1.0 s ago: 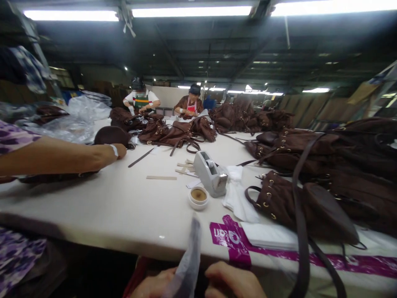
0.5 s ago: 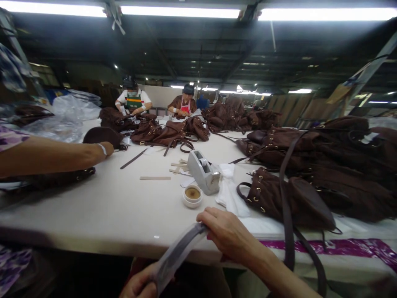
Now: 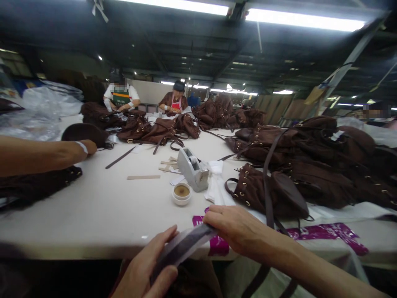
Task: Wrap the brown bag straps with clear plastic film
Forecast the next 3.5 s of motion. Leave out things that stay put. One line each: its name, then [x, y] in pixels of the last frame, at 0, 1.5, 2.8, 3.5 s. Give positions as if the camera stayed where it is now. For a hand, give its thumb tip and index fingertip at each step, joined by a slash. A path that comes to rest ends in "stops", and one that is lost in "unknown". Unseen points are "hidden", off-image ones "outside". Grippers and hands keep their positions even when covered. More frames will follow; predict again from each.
brown bag strap in clear plastic film: [182, 247] [166, 224] [157, 239] [156, 235]
right hand: [212, 226]/[210, 234] [174, 214]/[172, 210] [167, 235]/[162, 240] [159, 235]/[155, 243]

